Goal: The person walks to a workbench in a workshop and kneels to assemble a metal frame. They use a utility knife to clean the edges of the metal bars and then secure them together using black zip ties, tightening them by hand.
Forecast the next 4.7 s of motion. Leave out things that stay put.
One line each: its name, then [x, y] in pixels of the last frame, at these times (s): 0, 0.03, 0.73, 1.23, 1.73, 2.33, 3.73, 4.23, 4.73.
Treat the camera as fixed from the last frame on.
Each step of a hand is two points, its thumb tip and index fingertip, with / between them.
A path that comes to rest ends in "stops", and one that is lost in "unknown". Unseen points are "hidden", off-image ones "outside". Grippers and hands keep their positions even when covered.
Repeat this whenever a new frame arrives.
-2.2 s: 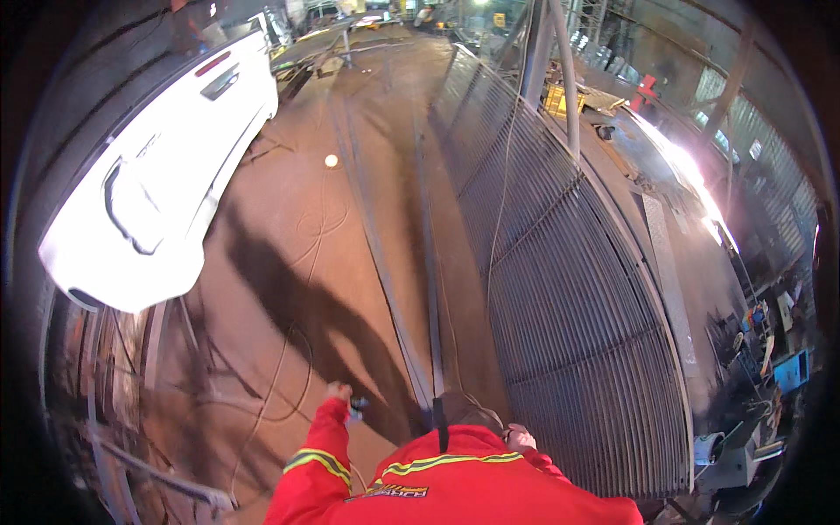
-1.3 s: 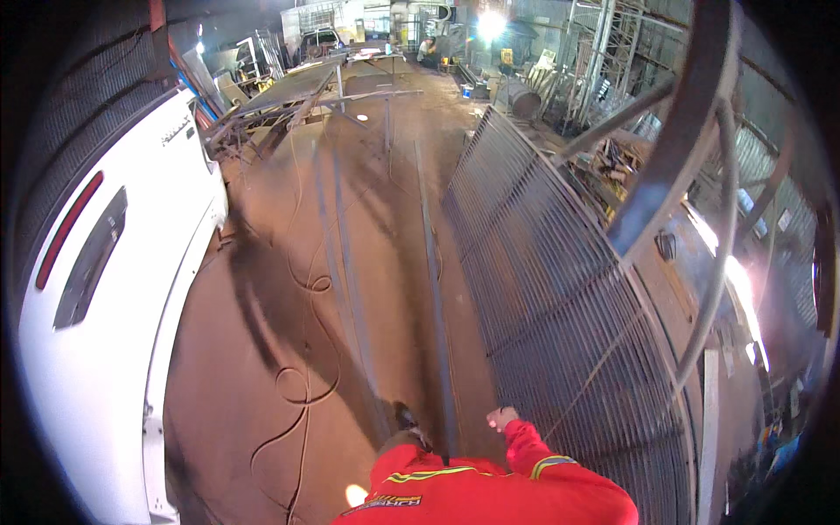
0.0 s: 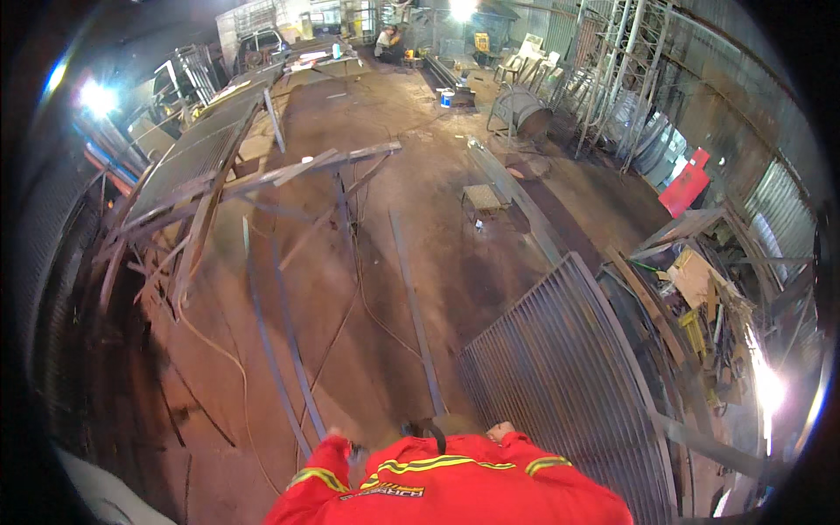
small black bundle: [356, 450] [360, 423] [428, 215] [441, 136] [410, 159] [457, 74] [488, 65] [494, 65] [493, 55]
left hand: [366, 428]/[359, 433] [362, 406]/[355, 410] [425, 216]/[425, 214] [435, 134]/[439, 132] [406, 156]/[404, 158] [456, 73]/[458, 72] [489, 63]/[490, 64] [493, 66]/[491, 69] [495, 55]/[495, 57]
right hand: [492, 431]/[495, 434] [492, 425]/[495, 428] [494, 243]/[492, 246] [492, 202]/[493, 207] [499, 153]/[500, 155] [454, 76]/[455, 76] [488, 67]/[490, 69] [495, 62]/[493, 64] [497, 55]/[496, 56]

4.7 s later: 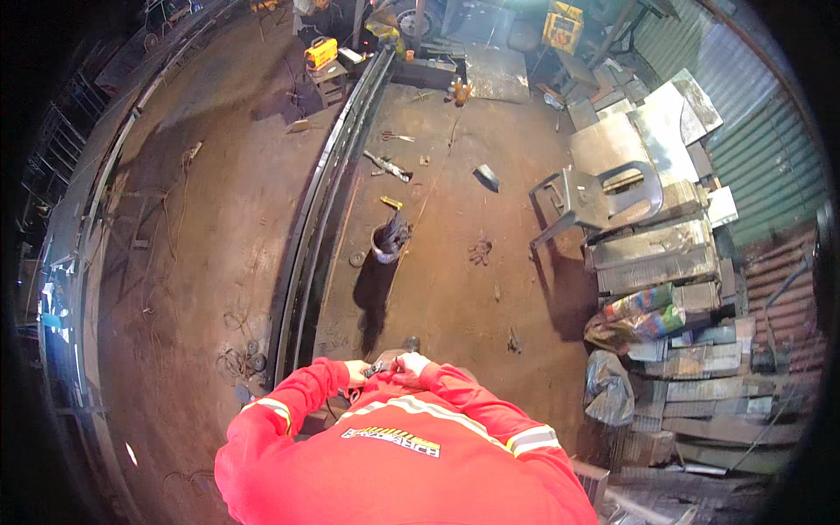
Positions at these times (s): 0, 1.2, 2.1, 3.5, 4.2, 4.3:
small black bundle: [378, 369] [454, 141] hidden hidden hidden hidden
left hand: [374, 389]/[379, 383] [460, 162]/[451, 168] [446, 97]/[445, 100] [389, 201]/[388, 204] [376, 208]/[376, 212] [374, 209]/[374, 214]
right hand: [392, 380]/[391, 375] [465, 124]/[461, 130] [431, 102]/[430, 106] [354, 125]/[342, 118] [351, 121]/[342, 116] [350, 118]/[342, 113]

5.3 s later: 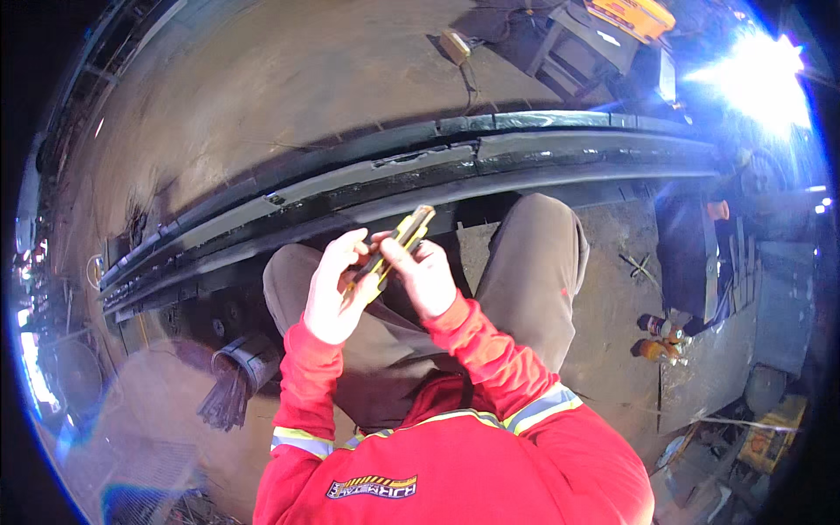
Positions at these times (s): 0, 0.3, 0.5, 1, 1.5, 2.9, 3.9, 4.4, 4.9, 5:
yellow and black utility knife: [398, 245] [415, 246] [409, 246] [400, 246] [383, 196] [385, 156] [387, 152] [375, 168] stops
left hand: [376, 280]/[362, 239] [398, 279]/[403, 252] [393, 274]/[395, 250] [385, 264]/[379, 254] [369, 210]/[391, 180] [393, 147]/[429, 144] [376, 156]/[405, 141] [369, 173]/[399, 154] [368, 185]/[392, 164] [370, 186]/[393, 163]
right hand: [386, 244]/[374, 242] [412, 240]/[392, 240] [406, 241]/[387, 240] [401, 243]/[383, 235] [396, 196]/[380, 196] [397, 221]/[393, 207] [416, 215]/[411, 202] [430, 197]/[445, 154] [424, 202]/[440, 157] [424, 201]/[440, 157]

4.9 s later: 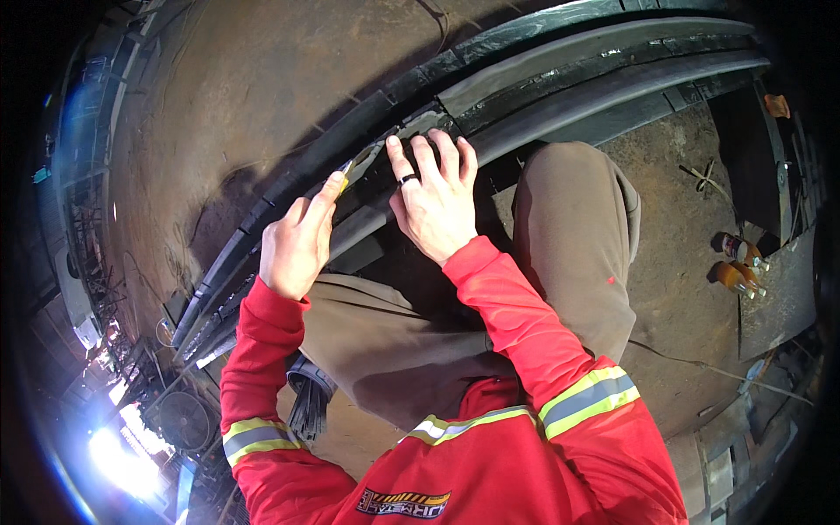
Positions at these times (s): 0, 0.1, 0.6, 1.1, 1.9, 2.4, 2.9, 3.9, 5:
yellow and black utility knife: [339, 182] [339, 181] [344, 177] [331, 176] [355, 157] [339, 178] [345, 163] [340, 178] [351, 161]
left hand: [325, 212]/[337, 178] [328, 212]/[337, 177] [330, 205]/[340, 172] [308, 203]/[326, 170] [304, 192]/[351, 153] [330, 189]/[345, 161] [322, 196]/[342, 161] [340, 185]/[350, 157] [331, 187]/[364, 145]
right hand: [402, 196]/[391, 140] [401, 195]/[391, 141] [403, 196]/[392, 144] [409, 185]/[405, 132] [402, 189]/[401, 135] [408, 184]/[408, 133] [408, 184]/[399, 131] [427, 175]/[424, 144] [417, 177]/[423, 124]

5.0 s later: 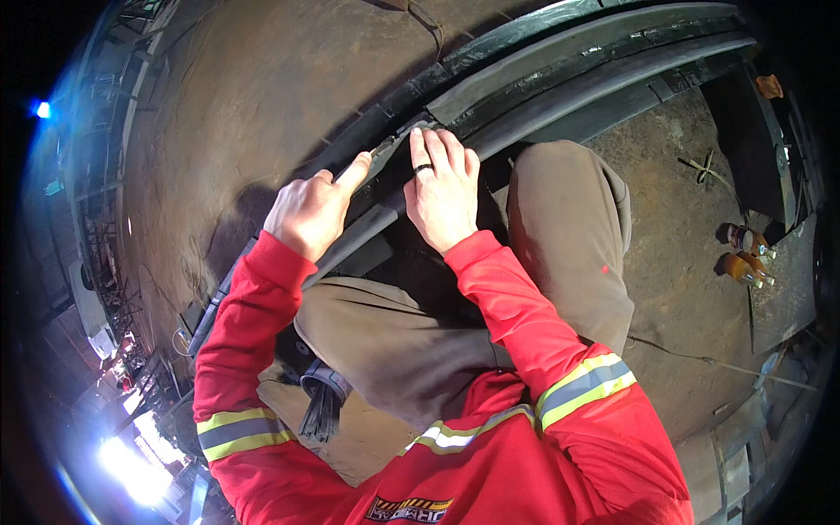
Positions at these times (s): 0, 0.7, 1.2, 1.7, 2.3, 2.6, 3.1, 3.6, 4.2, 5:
yellow and black utility knife: [354, 168] [338, 187] [346, 307] [393, 305] hidden hidden hidden hidden hidden hidden
thin black strip: hidden hidden [370, 156] [372, 157] [376, 156] [387, 153] [392, 146] [380, 151] stops
left hand: [337, 192]/[366, 153] [343, 175]/[359, 154] [333, 281]/[371, 279] [414, 304]/[413, 281] [452, 254]/[450, 238] [418, 242]/[427, 240] [394, 150]/[405, 154] [396, 140]/[404, 151] [395, 140]/[400, 159] [394, 148]/[403, 147]
right hand: [416, 181]/[419, 132] [420, 176]/[419, 140] [412, 171]/[417, 162] [384, 135]/[405, 148] [397, 150]/[403, 155] [413, 151]/[432, 152] [436, 148]/[425, 134] [430, 164]/[421, 144] [414, 151]/[412, 143] [417, 149]/[407, 140]

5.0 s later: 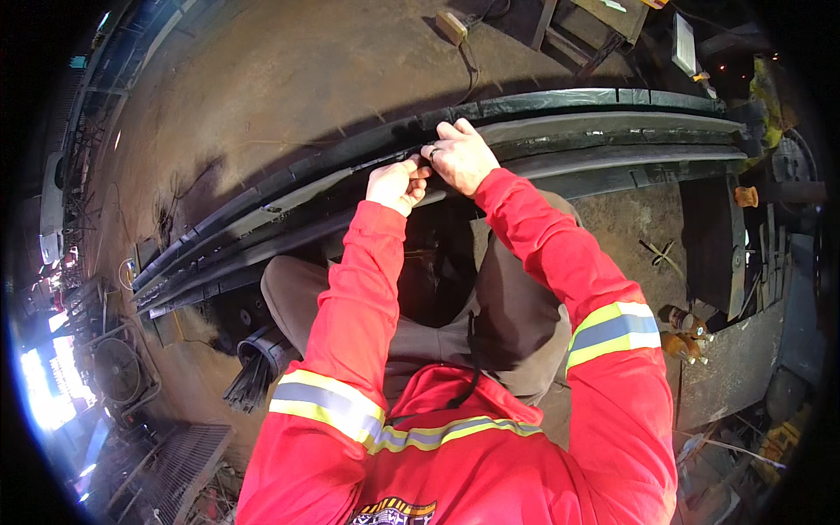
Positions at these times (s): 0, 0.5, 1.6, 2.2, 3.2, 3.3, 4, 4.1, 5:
thin black strip: [407, 156] [424, 149] [402, 155] [400, 156] [406, 153] [409, 152] [403, 155] stops
left hand: [412, 157]/[419, 159] [423, 150]/[424, 156] [360, 169]/[356, 166] [365, 167]/[355, 157] [367, 170]/[366, 163] [370, 172]/[369, 164] [351, 163]/[351, 157] stops
right hand: [433, 164]/[427, 154] [447, 209]/[448, 186] [434, 153]/[436, 162] [454, 156]/[457, 171] [417, 253]/[418, 249] [418, 255]/[421, 251] [456, 142]/[458, 142] [468, 148]/[470, 141] [466, 154]/[469, 158]

